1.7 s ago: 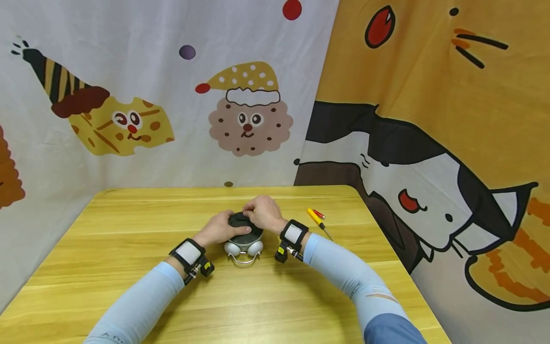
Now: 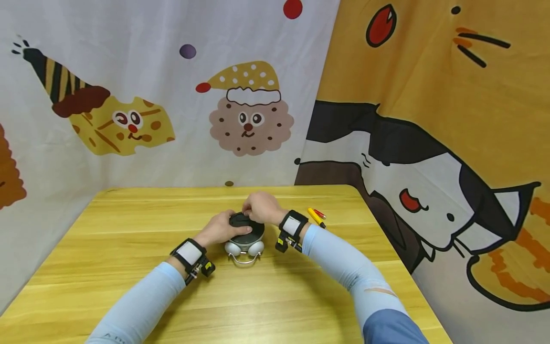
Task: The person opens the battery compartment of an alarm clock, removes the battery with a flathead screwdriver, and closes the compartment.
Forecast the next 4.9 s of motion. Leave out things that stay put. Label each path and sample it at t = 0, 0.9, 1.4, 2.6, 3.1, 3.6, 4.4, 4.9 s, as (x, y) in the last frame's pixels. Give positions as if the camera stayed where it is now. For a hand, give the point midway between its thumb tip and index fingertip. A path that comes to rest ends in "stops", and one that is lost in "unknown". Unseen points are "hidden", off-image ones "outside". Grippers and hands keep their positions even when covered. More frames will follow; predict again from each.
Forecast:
right hand: (245, 215) (245, 218) (246, 218) (248, 213) (245, 215) (245, 215) (247, 219) (255, 233)

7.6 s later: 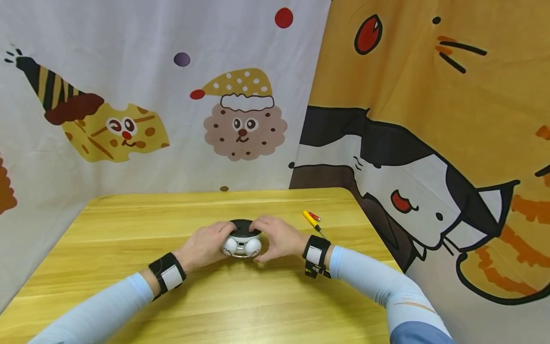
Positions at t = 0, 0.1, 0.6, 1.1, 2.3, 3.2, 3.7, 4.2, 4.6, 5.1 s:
left hand: (235, 243) (235, 243) (235, 237) (237, 232) (240, 221) (237, 216) (239, 216) (239, 221) (238, 221) (237, 225)
right hand: (255, 247) (254, 245) (254, 239) (257, 233) (256, 221) stops

